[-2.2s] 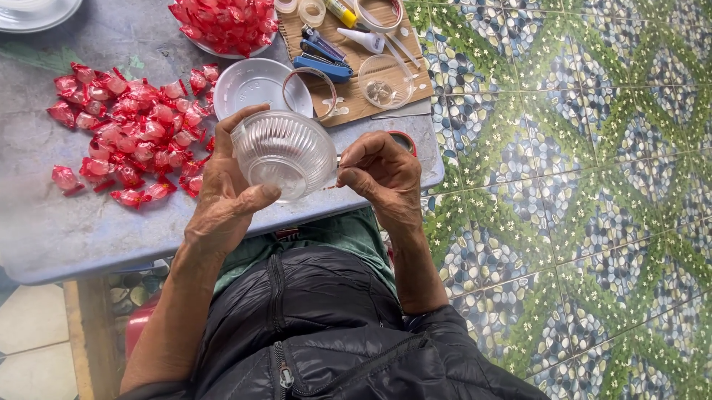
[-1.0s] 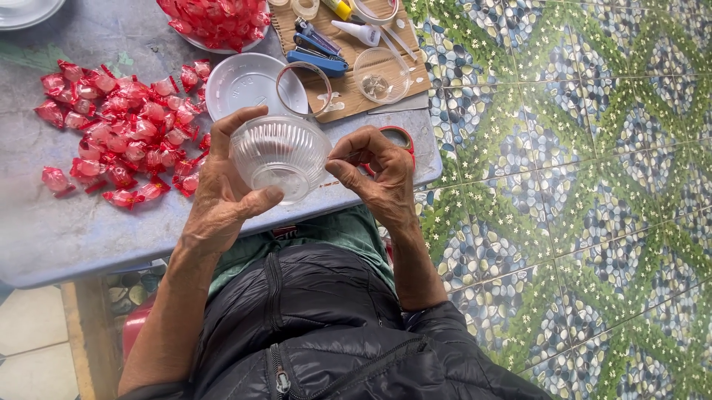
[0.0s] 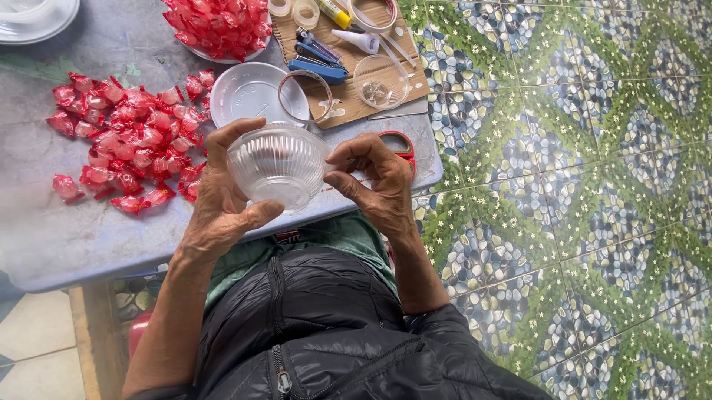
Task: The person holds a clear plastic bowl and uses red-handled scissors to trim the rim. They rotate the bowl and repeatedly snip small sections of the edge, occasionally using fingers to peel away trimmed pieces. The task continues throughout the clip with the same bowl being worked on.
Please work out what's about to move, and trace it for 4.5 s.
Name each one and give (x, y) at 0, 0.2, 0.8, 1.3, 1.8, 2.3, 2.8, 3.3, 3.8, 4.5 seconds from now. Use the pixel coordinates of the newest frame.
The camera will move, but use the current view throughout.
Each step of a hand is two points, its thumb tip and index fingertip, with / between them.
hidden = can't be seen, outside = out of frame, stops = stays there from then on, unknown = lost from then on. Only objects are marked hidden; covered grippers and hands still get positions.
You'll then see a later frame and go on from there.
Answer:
clear ribbed plastic double bowl: (278, 164) (285, 174) (289, 178) (284, 180) (287, 180) (288, 180) (284, 180) (282, 182) (285, 177) (289, 173)
left hand: (282, 207)/(254, 123) (293, 224)/(262, 126) (290, 222)/(272, 130) (293, 226)/(264, 131) (302, 228)/(269, 134) (302, 227)/(273, 139) (295, 222)/(266, 137) (288, 229)/(260, 142) (292, 220)/(259, 135) (296, 219)/(266, 121)
right hand: (321, 174)/(329, 158) (330, 178)/(337, 162) (339, 186)/(344, 175) (346, 190)/(350, 181) (329, 193)/(338, 182) (331, 190)/(339, 181) (327, 190)/(345, 150) (320, 201)/(342, 156) (320, 188)/(338, 167) (336, 172)/(342, 162)

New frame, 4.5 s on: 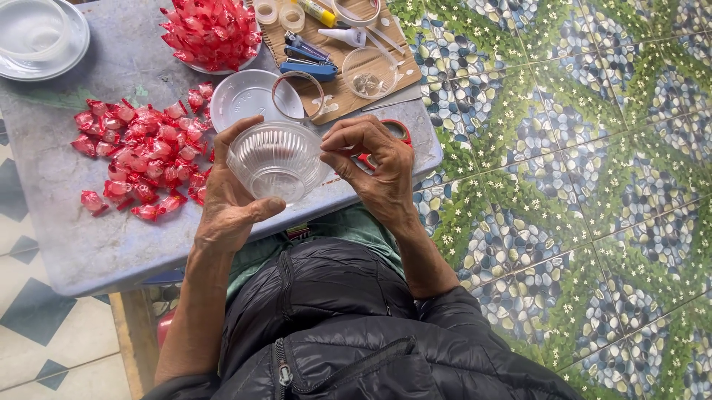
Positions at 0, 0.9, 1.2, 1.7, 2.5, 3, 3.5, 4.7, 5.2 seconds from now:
clear ribbed plastic double bowl: (277, 161) (278, 162) (275, 161) (273, 159) (273, 162) (272, 178) (258, 205) (260, 213) (253, 161)
left hand: (288, 203)/(253, 116) (289, 204)/(254, 120) (287, 204)/(253, 121) (283, 194)/(248, 120) (279, 199)/(245, 124) (271, 222)/(244, 145) (253, 264)/(237, 187) (236, 275)/(237, 187) (239, 197)/(216, 120)
right hand: (320, 155)/(325, 145) (319, 155)/(322, 148) (317, 154)/(320, 147) (313, 152)/(317, 142) (313, 156)/(320, 140) (318, 167)/(320, 157) (304, 208)/(305, 191) (304, 211)/(292, 168) (315, 195)/(300, 130)

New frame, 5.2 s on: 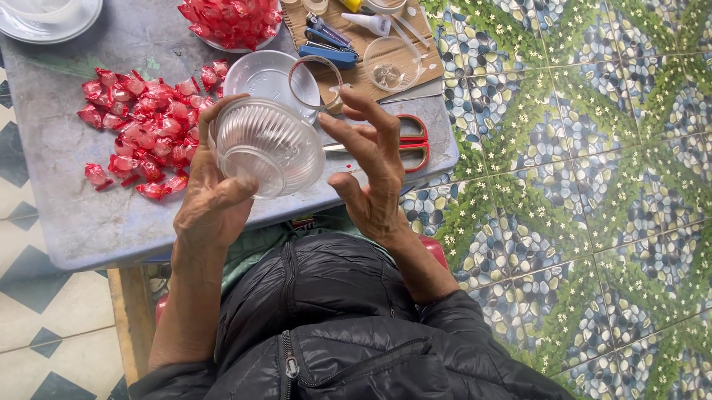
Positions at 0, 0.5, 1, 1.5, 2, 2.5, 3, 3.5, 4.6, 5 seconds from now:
clear ribbed plastic double bowl: (268, 147) (260, 136) (257, 142) (278, 147) (284, 158) (287, 166) (301, 174) (299, 182) (286, 217) (265, 219)
strip of clear tape: hidden hidden hidden hidden hidden hidden (355, 148) (371, 155) (359, 150) (358, 146)
left hand: (252, 183)/(233, 100) (252, 166)/(222, 92) (273, 172)/(224, 92) (286, 172)/(254, 100) (306, 182)/(274, 110) (303, 188)/(283, 123) (308, 208)/(302, 139) (303, 220)/(289, 147) (256, 254)/(287, 173) (221, 244)/(273, 170)
right hand: (335, 189)/(324, 118) (294, 193)/(292, 117) (315, 194)/(295, 134) (307, 169)/(308, 143) (300, 171)/(295, 168) (312, 160)/(314, 158) (358, 131)/(357, 131) (377, 141)/(374, 142) (399, 123)/(390, 117) (396, 133)/(391, 109)

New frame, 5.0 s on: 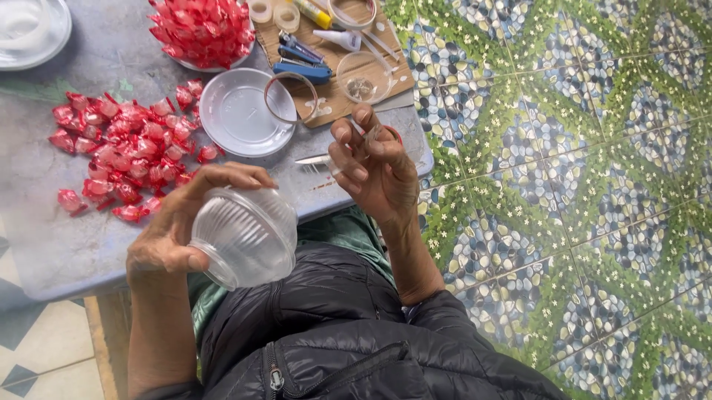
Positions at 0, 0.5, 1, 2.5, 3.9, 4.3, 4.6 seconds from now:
clear ribbed plastic double bowl: (245, 236) (234, 235) (213, 238) (240, 186) (262, 169) stops
strip of clear tape: (334, 159) (329, 169) (341, 161) (394, 140) (352, 170) (355, 165) (349, 168)
left hand: (202, 263)/(251, 187) (185, 256)/(247, 186) (151, 243)/(236, 186) (189, 195)/(245, 148) (254, 186)/(235, 124) (258, 184)/(241, 126) (264, 196)/(235, 125)
right hand: (369, 146)/(363, 123) (378, 141)/(370, 107) (393, 146)/(366, 112) (432, 131)/(437, 119) (308, 175)/(315, 161) (312, 165)/(320, 145) (311, 168)/(323, 147)

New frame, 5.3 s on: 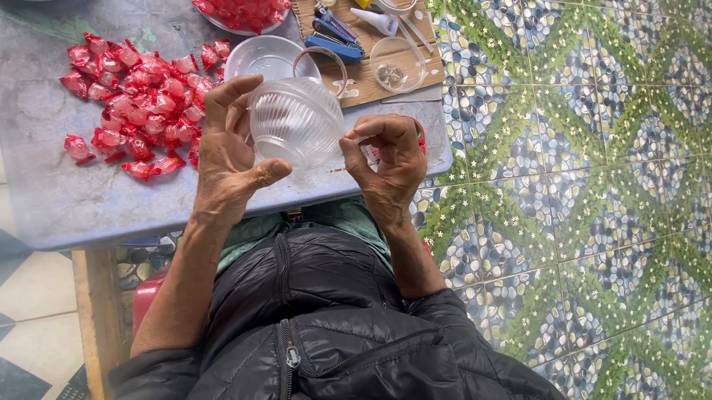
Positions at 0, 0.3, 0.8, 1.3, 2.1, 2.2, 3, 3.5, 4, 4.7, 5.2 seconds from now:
clear ribbed plastic double bowl: (297, 122) (295, 140) (292, 151) (290, 157) (291, 190) (298, 201) (306, 216) (312, 233) (287, 229) (264, 214) (291, 220)
strip of clear tape: (372, 156) (374, 167) (369, 166) (368, 161) (383, 160) (384, 160) (362, 157) (363, 157) (332, 144) (323, 141) (340, 142)
left hand: (291, 162)/(248, 77) (295, 191)/(260, 95) (294, 192)/(276, 112) (298, 179)/(281, 112) (279, 195)/(304, 140) (285, 209)/(321, 147) (291, 227)/(335, 147) (298, 258)/(343, 166) (240, 254)/(301, 144) (208, 220)/(282, 121) (243, 225)/(314, 139)
right hand: (342, 137)/(362, 129) (343, 151)/(363, 147) (343, 157)/(364, 151) (339, 151)/(354, 143) (350, 144)/(361, 130) (348, 143)/(358, 127) (340, 153)/(362, 107) (340, 153)/(354, 106) (383, 137)/(376, 87) (513, 95)/(500, 59) (356, 158)/(342, 131)

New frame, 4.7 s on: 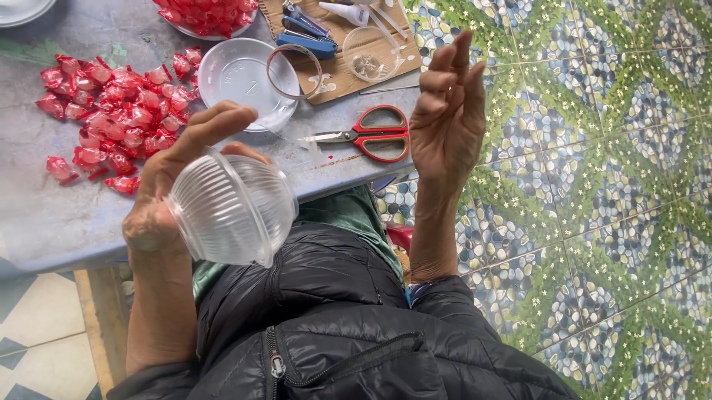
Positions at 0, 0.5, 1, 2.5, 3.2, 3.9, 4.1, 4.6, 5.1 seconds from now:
clear ribbed plastic double bowl: (231, 209) (260, 212) (275, 214) (281, 173) (284, 175) (279, 170) (273, 167) (265, 164) (267, 165)
strip of clear tape: (284, 130) (303, 130) (314, 119) (369, 153) (373, 150) (373, 148) (368, 148) (362, 145) (359, 149)
left hand: (166, 218)/(244, 116) (204, 220)/(279, 131) (234, 224)/(296, 134) (284, 187)/(287, 125) (302, 195)/(294, 130) (305, 196)/(282, 129) (302, 196)/(279, 128) (293, 198)/(271, 128) (295, 203)/(276, 134)
right hand: (481, 68)/(464, 32) (321, 145)/(307, 120) (321, 127)/(325, 125) (331, 167)/(335, 160) (316, 167)/(333, 158) (313, 168)/(332, 152) (309, 167)/(327, 149) (301, 168)/(317, 145) (301, 171)/(311, 145)

